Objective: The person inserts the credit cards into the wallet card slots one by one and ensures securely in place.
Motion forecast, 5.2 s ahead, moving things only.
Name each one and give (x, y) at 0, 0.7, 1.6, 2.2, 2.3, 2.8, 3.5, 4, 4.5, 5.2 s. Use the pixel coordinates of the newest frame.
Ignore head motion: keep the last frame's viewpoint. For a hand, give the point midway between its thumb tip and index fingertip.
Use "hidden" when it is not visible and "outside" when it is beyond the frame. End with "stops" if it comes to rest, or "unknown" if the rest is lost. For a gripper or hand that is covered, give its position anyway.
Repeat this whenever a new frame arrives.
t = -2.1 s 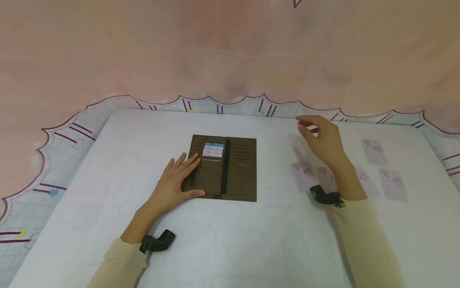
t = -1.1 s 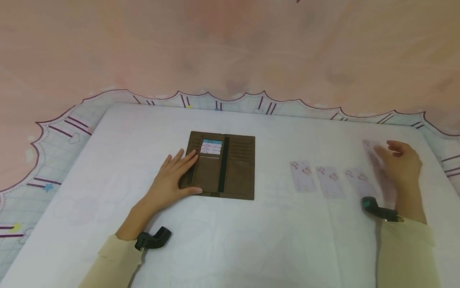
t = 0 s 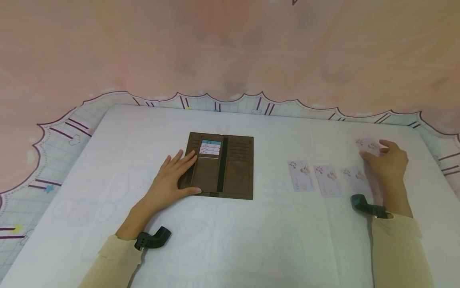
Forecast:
pale pink patterned card: (369, 149) (371, 154) (360, 143) (320, 135) (314, 135) (286, 129) (252, 132) (242, 140) (239, 147) (240, 148)
right hand: (369, 146) (377, 145) (365, 132) (323, 125) (317, 125) (287, 121) (253, 124) (243, 133) (240, 139) (240, 140)

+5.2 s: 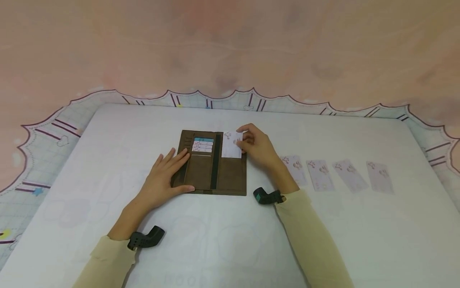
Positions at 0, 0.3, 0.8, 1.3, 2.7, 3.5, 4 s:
pale pink patterned card: (232, 145) (232, 145) (232, 146) (231, 148) (231, 153) stops
right hand: (233, 138) (233, 137) (233, 140) (232, 145) (231, 152) stops

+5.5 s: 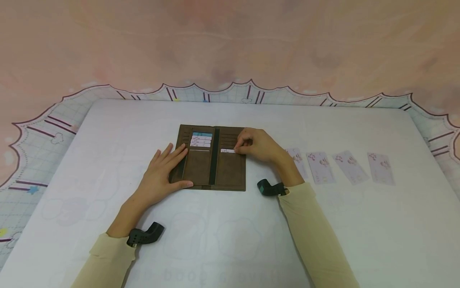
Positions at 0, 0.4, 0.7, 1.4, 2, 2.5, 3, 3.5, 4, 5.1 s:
right hand: (232, 151) (232, 150) (233, 148) (234, 150) (234, 150) (241, 139) (283, 147) (292, 155) (288, 160) (285, 160)

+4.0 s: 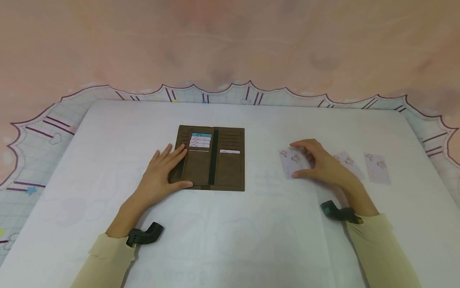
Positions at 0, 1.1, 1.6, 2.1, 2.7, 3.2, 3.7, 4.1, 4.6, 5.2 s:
pale pink patterned card: (292, 163) (294, 161) (293, 161) (290, 160) (285, 144) (259, 128) (240, 129) (239, 130) (239, 132) (235, 135)
right hand: (287, 160) (284, 160) (283, 157) (285, 152) (280, 132) (256, 118) (239, 121) (238, 123) (237, 124) (235, 127)

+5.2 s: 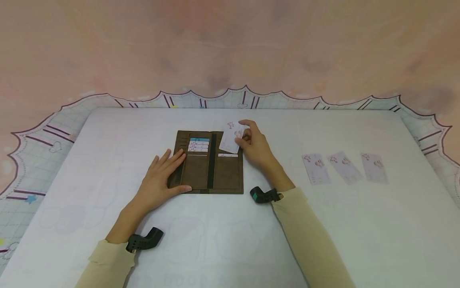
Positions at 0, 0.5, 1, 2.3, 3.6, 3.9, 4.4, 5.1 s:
pale pink patterned card: (231, 138) (229, 139) (229, 141) (228, 148) stops
right hand: (233, 130) (229, 133) (227, 136) (227, 145) stops

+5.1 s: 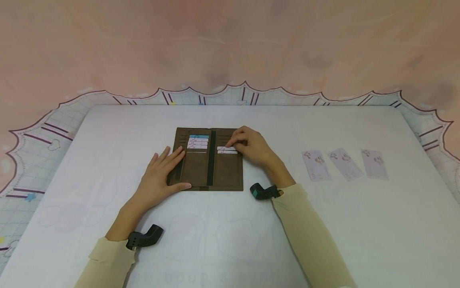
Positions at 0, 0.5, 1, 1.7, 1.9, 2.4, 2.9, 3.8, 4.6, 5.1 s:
right hand: (226, 146) (222, 146) (221, 148) (221, 149) (220, 147) (249, 130) (300, 142) (308, 161) (313, 160) (312, 153)

